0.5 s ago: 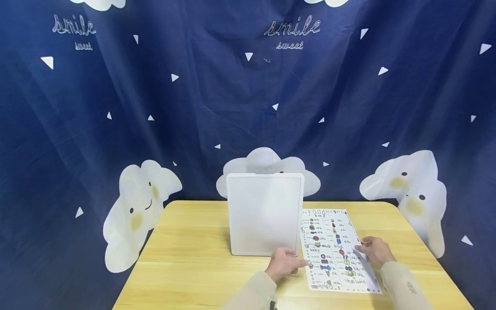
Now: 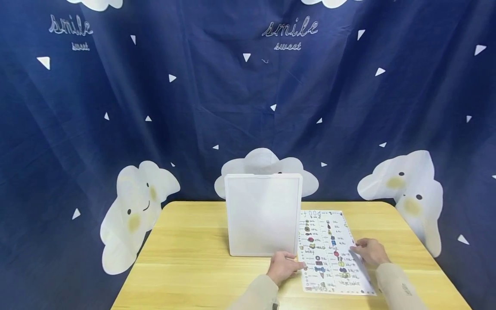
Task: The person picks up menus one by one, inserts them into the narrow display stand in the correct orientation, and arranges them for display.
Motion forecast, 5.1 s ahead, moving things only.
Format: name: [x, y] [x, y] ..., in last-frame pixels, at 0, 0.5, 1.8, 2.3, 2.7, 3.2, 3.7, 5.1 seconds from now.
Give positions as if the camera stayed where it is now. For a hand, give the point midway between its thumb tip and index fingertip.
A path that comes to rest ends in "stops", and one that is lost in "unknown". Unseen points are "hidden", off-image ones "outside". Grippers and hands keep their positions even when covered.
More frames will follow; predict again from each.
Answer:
hand-drawn paper food menu: [327, 249] [327, 250] [321, 246] [321, 243] [322, 239] [323, 235] [328, 230] [328, 221]
left hand: [300, 264] [300, 262] [307, 261] [310, 254] [310, 248] [307, 246] [308, 241] [302, 227]
right hand: [355, 248] [354, 251] [336, 254] [335, 253] [334, 251] [338, 244] [339, 236] [343, 228]

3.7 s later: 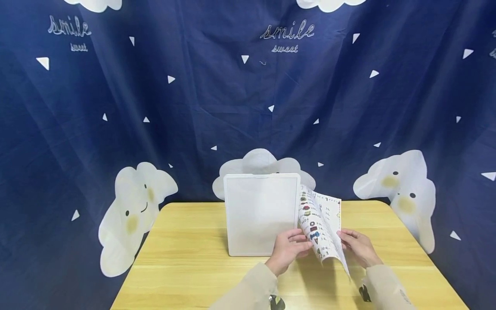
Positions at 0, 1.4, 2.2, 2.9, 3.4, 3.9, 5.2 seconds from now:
hand-drawn paper food menu: [325, 228] [325, 219] [321, 215] [318, 209] [318, 204] [312, 197] [300, 180]
left hand: [306, 239] [300, 225] [292, 214] [285, 210] [281, 207] [273, 201] [258, 188]
right hand: [336, 234] [340, 226] [344, 225] [345, 219] [348, 213] [345, 205] [334, 185]

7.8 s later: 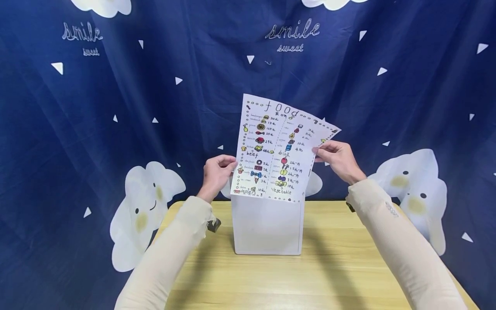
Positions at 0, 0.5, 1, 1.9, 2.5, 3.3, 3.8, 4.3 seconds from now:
hand-drawn paper food menu: [277, 149] [274, 142] [270, 132] [267, 118] [265, 114] [261, 108] stops
left hand: [235, 162] [231, 154] [226, 143] [221, 133] [219, 131] [218, 128] stops
right hand: [313, 152] [310, 144] [306, 135] [302, 126] [298, 121] [293, 124] stops

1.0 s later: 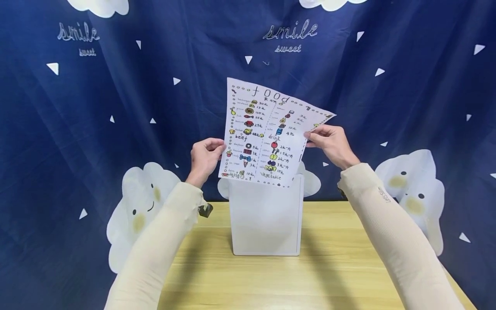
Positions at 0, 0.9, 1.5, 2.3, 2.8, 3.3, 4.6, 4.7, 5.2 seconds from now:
hand-drawn paper food menu: [268, 133] [265, 119] [263, 114] [258, 109] [258, 109] [257, 111] stops
left hand: [224, 144] [219, 134] [217, 131] stops
right hand: [304, 136] [300, 126] [296, 122] [291, 125] [292, 127] stops

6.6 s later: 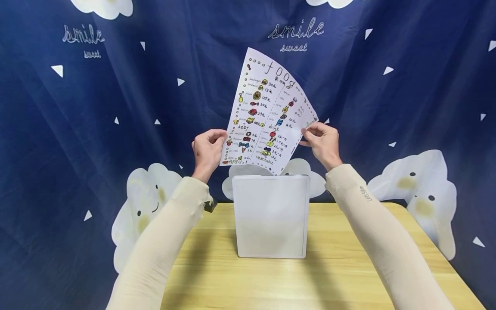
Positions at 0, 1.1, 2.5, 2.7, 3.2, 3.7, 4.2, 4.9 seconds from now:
hand-drawn paper food menu: [268, 116] [276, 115] [275, 120] [275, 120] [275, 122] [275, 123] [274, 123] [270, 127]
left hand: [224, 133] [227, 130] [229, 140] [229, 140] [230, 140] [230, 141] [230, 142] [228, 148]

